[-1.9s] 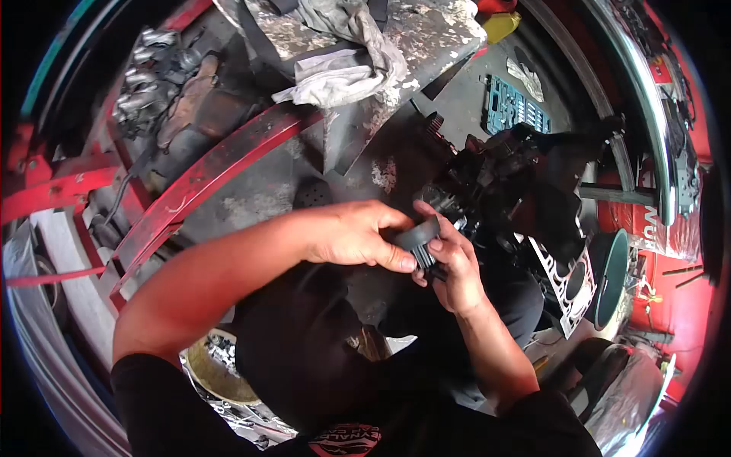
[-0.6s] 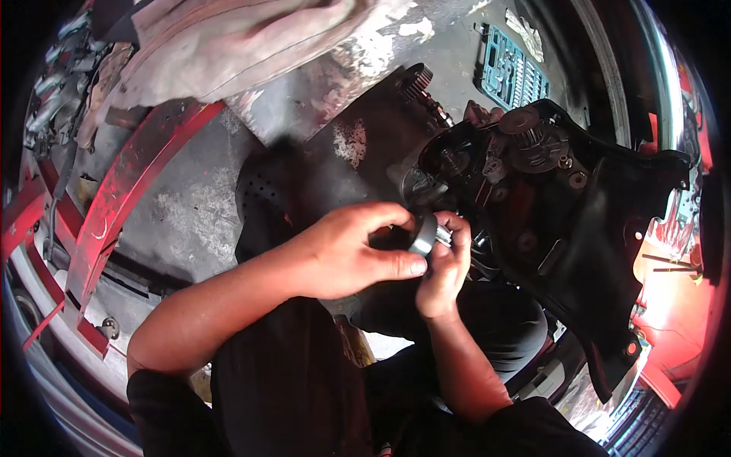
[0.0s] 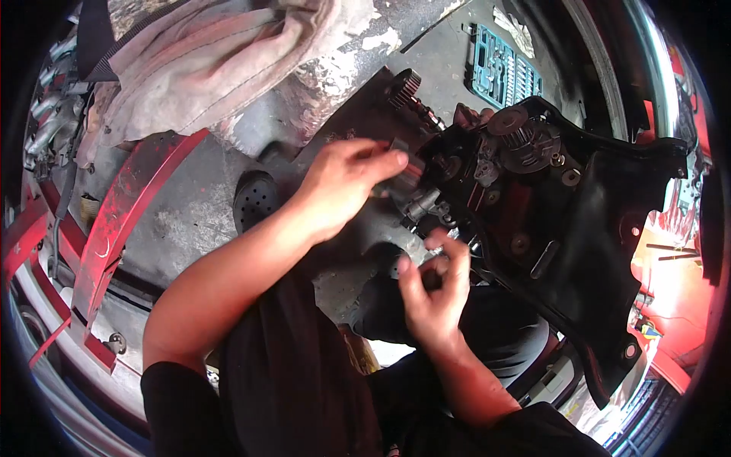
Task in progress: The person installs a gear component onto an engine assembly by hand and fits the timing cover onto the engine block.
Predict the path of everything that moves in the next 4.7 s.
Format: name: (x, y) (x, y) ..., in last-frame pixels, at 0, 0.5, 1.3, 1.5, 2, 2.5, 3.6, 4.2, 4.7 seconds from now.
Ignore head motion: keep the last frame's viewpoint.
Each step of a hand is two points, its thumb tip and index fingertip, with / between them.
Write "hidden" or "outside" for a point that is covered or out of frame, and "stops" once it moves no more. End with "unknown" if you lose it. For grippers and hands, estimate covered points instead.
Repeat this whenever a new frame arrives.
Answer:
dark metal timing gear with round flange: (402, 171) (429, 148) (437, 154) (438, 153) (434, 150) (437, 154) stops
left hand: (397, 158)/(398, 154) (441, 157)/(424, 152) (433, 166)/(423, 153) (433, 167)/(425, 154) (432, 164)/(422, 132) (432, 164)/(430, 125) (431, 158)/(430, 122) (439, 150)/(424, 137) (437, 144)/(421, 137)
right hand: (400, 266)/(434, 234) (491, 331)/(494, 321) (517, 328)/(501, 323) (516, 327)/(500, 322) (516, 327)/(501, 322) (513, 320)/(498, 314) (512, 318)/(502, 315) (513, 316)/(505, 318) (513, 309)/(507, 314)

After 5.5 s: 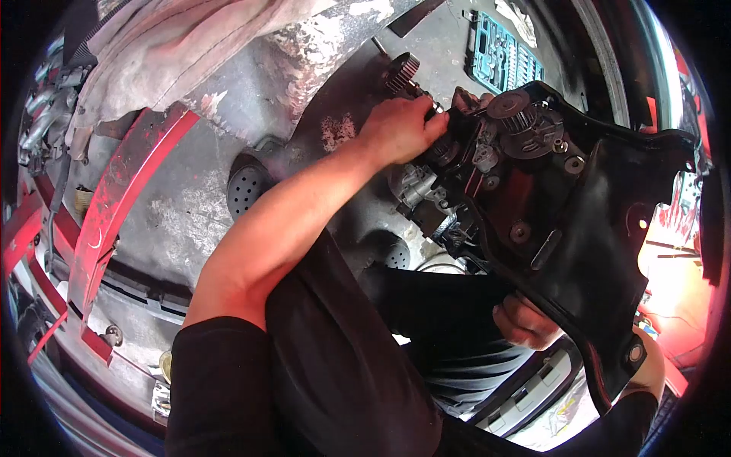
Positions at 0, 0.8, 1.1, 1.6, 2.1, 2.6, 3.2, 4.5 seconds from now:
dark metal timing gear with round flange: (443, 146) (441, 146) (433, 144) (434, 143) (434, 143) (443, 145) (444, 148) (424, 142)
left hand: (447, 120)/(425, 115) (447, 121)/(425, 117) (379, 63)/(397, 88) (430, 112)/(426, 130) (435, 126)/(418, 132) (447, 110)/(419, 116) (443, 118)/(419, 115) (391, 150)/(417, 133)
right hand: (512, 310)/(502, 308) (512, 311)/(502, 311) (510, 311)/(501, 311) (506, 310)/(497, 309) (508, 311)/(497, 309) (511, 313)/(497, 313) (512, 310)/(498, 311) (500, 309)/(487, 307)

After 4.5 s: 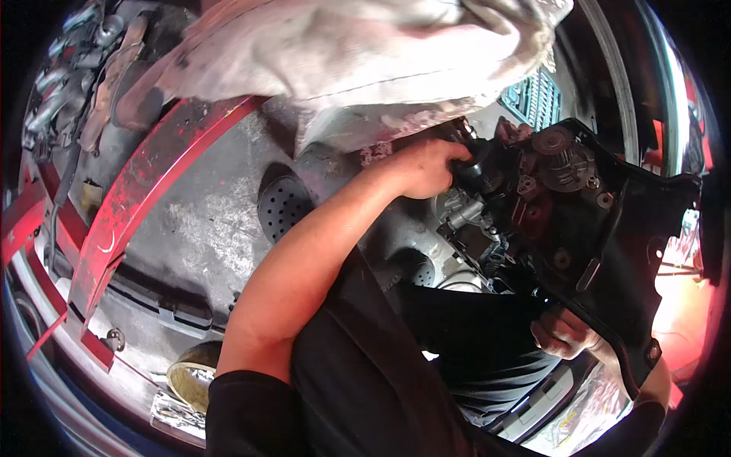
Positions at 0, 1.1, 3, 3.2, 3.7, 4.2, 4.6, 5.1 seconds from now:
left hand: (445, 175)/(466, 160) (502, 143)/(475, 140) (584, 347)/(562, 380) (584, 352)/(563, 383) (584, 334)/(561, 367) (571, 313)/(546, 347) (574, 309)/(547, 343) (582, 311)/(552, 343)
right hand: (536, 326)/(528, 324) (547, 324)/(547, 320) (530, 327)/(526, 314) (541, 349)/(535, 337) (540, 329)/(542, 313) (538, 332)/(538, 317) (540, 333)/(541, 320) (536, 329)/(532, 316)

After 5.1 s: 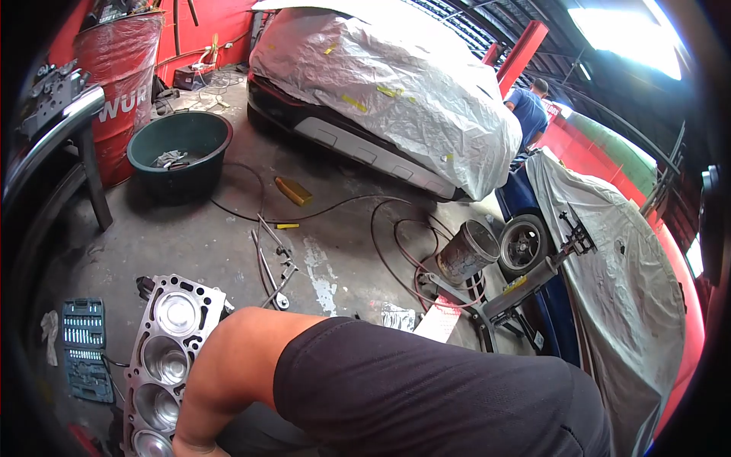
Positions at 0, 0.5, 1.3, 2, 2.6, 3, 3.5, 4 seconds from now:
left hand: outside outside (184, 442)/(163, 428) outside outside stops

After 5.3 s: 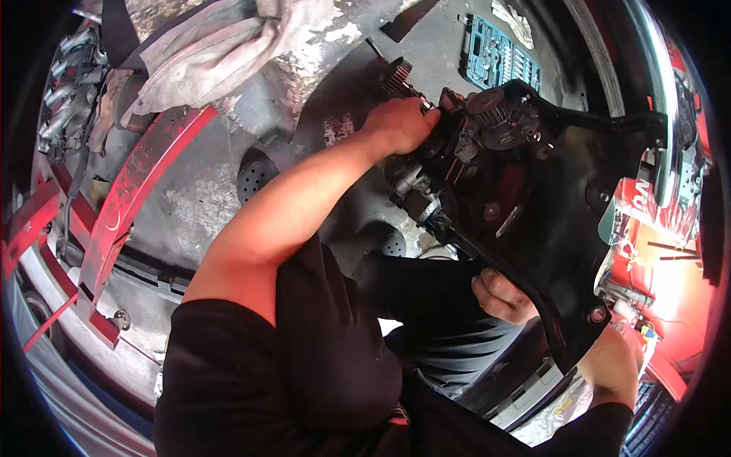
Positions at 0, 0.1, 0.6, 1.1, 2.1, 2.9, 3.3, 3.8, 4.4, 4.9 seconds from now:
dark metal timing gear with round flange: (431, 139) (430, 139) (429, 138) (418, 135) (418, 135) (418, 132) (420, 137) stops
left hand: (437, 114)/(414, 111) (439, 115)/(418, 111) (433, 117)/(413, 112) (403, 35)/(408, 48) (381, 62)/(392, 84) (422, 96)/(419, 120) (399, 81)/(400, 102) (378, 129)/(390, 120) (421, 124)/(402, 105) (437, 122)/(416, 113)
right hand: (492, 289)/(481, 279) (493, 287)/(483, 280) (490, 286)/(484, 278) (485, 281)/(479, 283) (489, 284)/(482, 284) (486, 282)/(477, 281) (491, 285)/(486, 281) (492, 278)/(488, 271) (485, 279)/(487, 267) (511, 236)/(500, 243)

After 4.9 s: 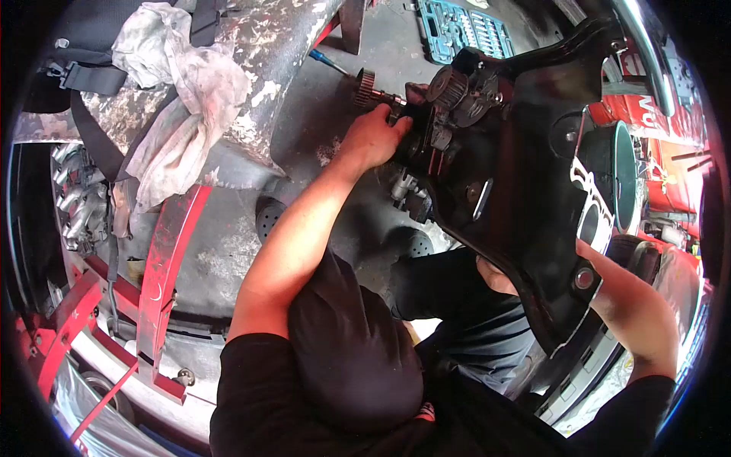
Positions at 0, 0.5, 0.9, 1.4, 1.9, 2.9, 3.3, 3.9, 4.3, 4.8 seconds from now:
left hand: (407, 120)/(388, 117) (405, 123)/(387, 118) (406, 115)/(387, 112) (406, 127)/(388, 122) (410, 124)/(389, 118) (406, 125)/(387, 114) (360, 114)/(361, 124) (339, 189)/(333, 152) (372, 178)/(381, 138) (376, 178)/(387, 139)
right hand: (500, 208)/(488, 219) (524, 233)/(513, 249) (527, 226)/(526, 242) (525, 228)/(534, 241) (501, 268)/(496, 260) (509, 251)/(498, 235) (503, 260)/(484, 258) (489, 262)/(481, 263) (489, 261)/(478, 264) (492, 262)/(484, 264)

